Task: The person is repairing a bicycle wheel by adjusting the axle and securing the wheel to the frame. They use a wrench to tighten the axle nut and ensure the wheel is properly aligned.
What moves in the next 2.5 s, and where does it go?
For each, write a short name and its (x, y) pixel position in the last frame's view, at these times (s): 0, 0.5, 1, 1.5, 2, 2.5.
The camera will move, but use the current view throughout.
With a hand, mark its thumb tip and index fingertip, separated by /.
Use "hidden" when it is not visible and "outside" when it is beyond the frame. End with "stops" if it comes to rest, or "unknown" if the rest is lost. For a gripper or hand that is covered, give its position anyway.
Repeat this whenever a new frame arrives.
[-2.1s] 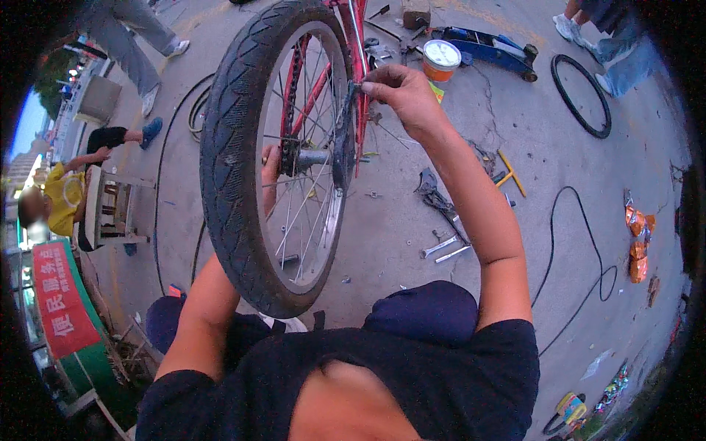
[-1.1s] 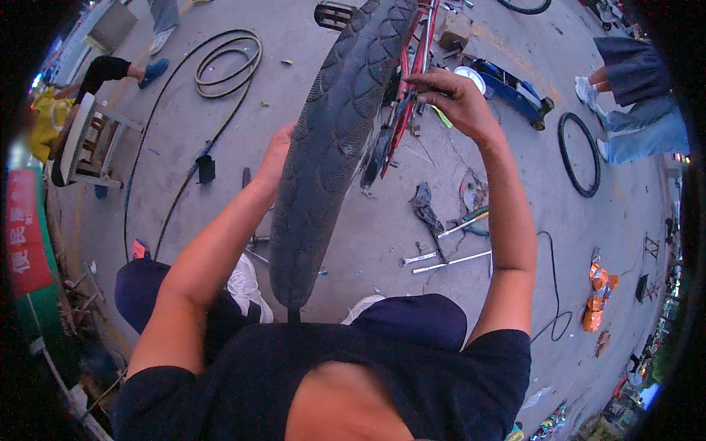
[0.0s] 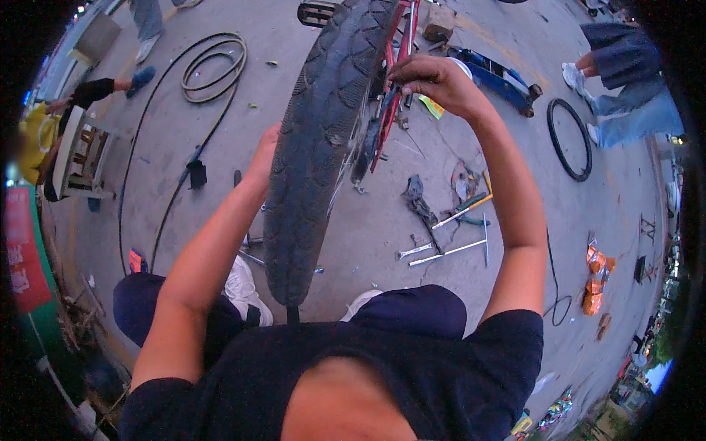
black metal kickstand: (420, 207) (420, 207) (420, 207) (420, 207) (419, 194) (417, 186)
bicycle wheel with black tire: (323, 146) (303, 141) (268, 134) (261, 122) (276, 114) (272, 116)
left hand: (306, 127)/(316, 123) (290, 118)/(301, 119) (278, 117)/(287, 122) (264, 112)/(269, 113) (279, 112)/(287, 115) (273, 108)/(282, 109)
right hand: (404, 89)/(392, 77) (400, 88)/(391, 77) (391, 78)/(386, 72) (406, 75)/(398, 59) (415, 205)/(418, 188) (413, 200)/(418, 183)

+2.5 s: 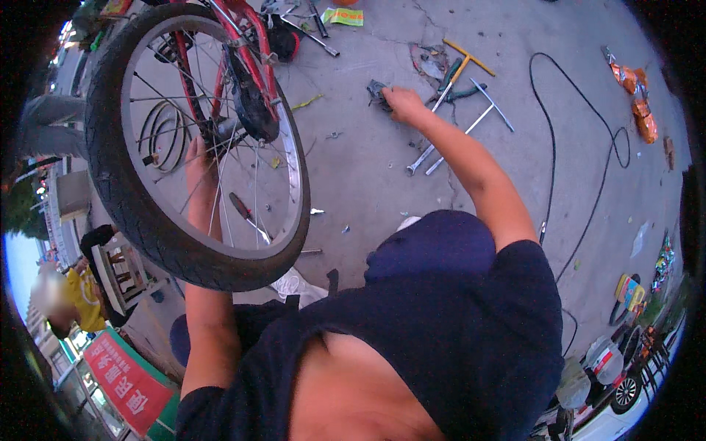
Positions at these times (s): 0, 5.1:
black metal kickstand: (381, 97) (294, 145)
right hand: (394, 112)/(387, 93) (279, 83)/(291, 103)

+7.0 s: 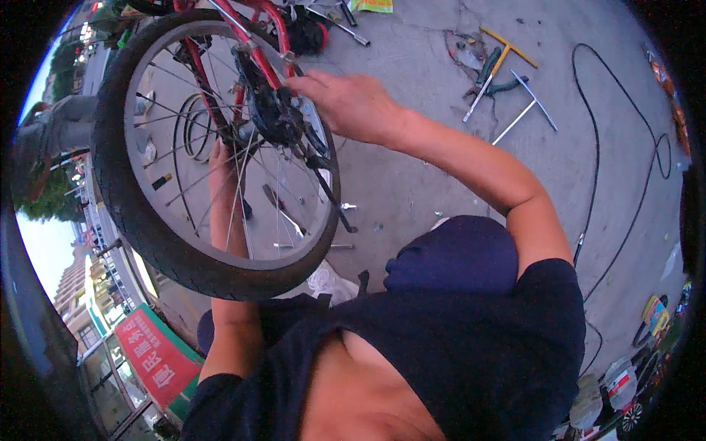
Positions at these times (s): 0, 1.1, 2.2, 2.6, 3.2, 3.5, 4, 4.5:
silver axle nut: hidden hidden (298, 199) (298, 199) (298, 199) (298, 199) (288, 164) (237, 137)
bicycle wheel with black tire: (218, 150) (226, 151) (313, 93) (315, 88) (243, 142) (207, 172) (178, 173) (164, 186)
left hand: (225, 132)/(240, 128) (229, 131)/(244, 127) (251, 116)/(269, 119) (253, 117)/(271, 120) (251, 113)/(271, 109) (299, 175)/(297, 167) (297, 163)/(301, 161) (246, 120)/(257, 122)
right hand: (330, 102)/(315, 95) (309, 103)/(310, 96) (320, 77)/(323, 90) (327, 63)/(335, 67) (116, 173)/(149, 107) (112, 183)/(140, 121) (108, 195)/(139, 133) (114, 183)/(147, 140)

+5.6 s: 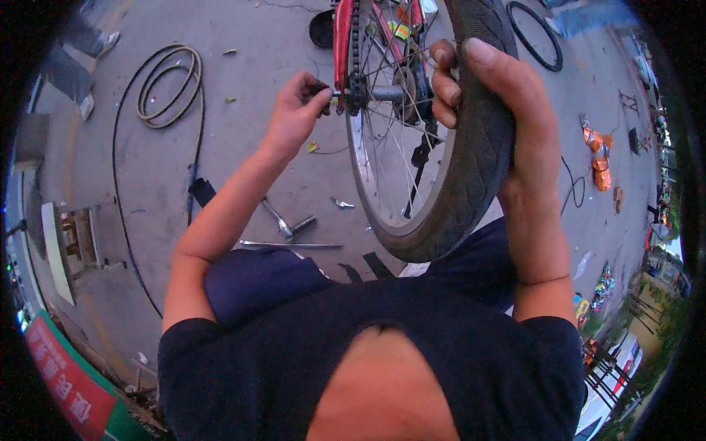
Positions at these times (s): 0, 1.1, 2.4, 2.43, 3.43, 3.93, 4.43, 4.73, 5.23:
bicycle wheel with black tire: (430, 110) (445, 116) (446, 114) (446, 115) (449, 114) (447, 112) (432, 111) (422, 106) (415, 104)
right hand: (486, 43)/(436, 42) (473, 37)/(434, 56) (470, 33)/(434, 56) (470, 32)/(435, 55) outside/(455, 28) outside/(455, 19) (479, 26)/(434, 41) (475, 37)/(436, 36) (483, 33)/(447, 48)

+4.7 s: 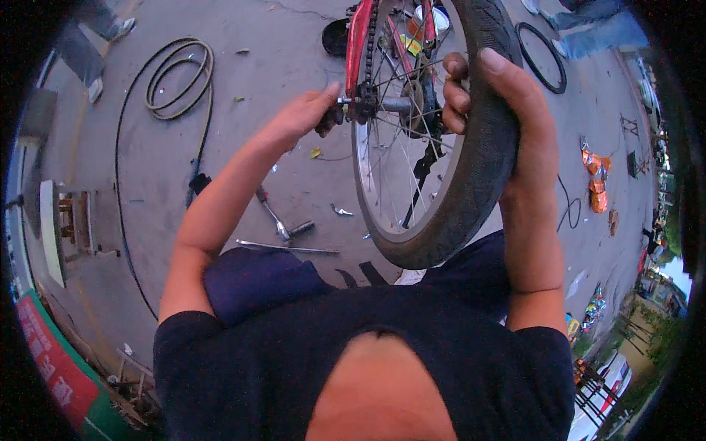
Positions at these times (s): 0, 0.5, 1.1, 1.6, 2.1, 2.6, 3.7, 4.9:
left hand: (342, 102)/(339, 108) (343, 100)/(340, 99) (347, 102)/(344, 101) (329, 111)/(325, 110) (338, 104)/(335, 109) (337, 104)/(330, 107) (341, 98)/(339, 102) (352, 87)/(350, 107)
right hand: (490, 57)/(453, 53) (498, 54)/(463, 65) (499, 55)/(464, 67) (496, 50)/(460, 60) (495, 57)/(456, 55) (490, 53)/(452, 51) (503, 33)/(461, 51) unknown

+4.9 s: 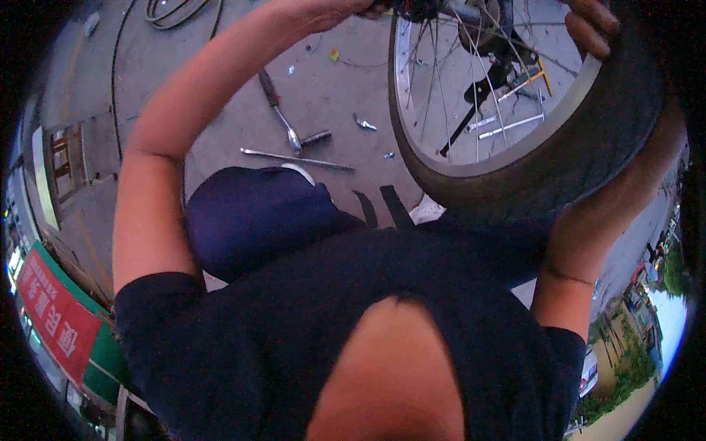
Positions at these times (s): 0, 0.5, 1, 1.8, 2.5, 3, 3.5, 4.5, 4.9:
ratchet wrench with socket: (279, 112) (279, 112) (277, 111) (290, 58) (281, 55) (290, 68) (271, 44) (279, 41) (296, 53)
bicycle wheel with black tire: hidden (518, 55) (536, 46) (556, 57) (523, 28) (521, 43) (535, 55) (555, 59) (545, 49)
left hand: outside/(394, 5) (390, 14)/outside (297, 150)/(314, 135) outside outside (305, 18)/(300, 4) outside outside outside/(328, 7)

